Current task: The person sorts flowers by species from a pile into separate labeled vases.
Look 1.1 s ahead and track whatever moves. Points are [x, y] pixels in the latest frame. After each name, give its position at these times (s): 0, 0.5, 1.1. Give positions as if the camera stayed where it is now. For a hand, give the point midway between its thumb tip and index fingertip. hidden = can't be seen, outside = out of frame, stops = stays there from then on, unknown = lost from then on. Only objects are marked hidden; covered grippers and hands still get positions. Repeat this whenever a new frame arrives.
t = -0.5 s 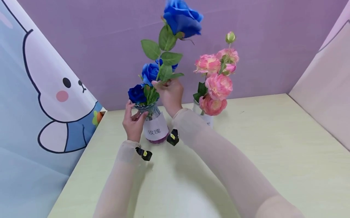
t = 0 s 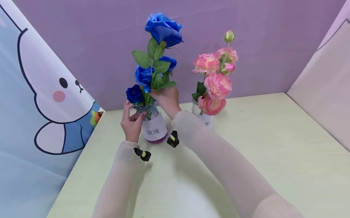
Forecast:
large blue rose with leafy stem: [159, 51] [163, 57] [147, 73]
right hand: [150, 87] [151, 89] [147, 96]

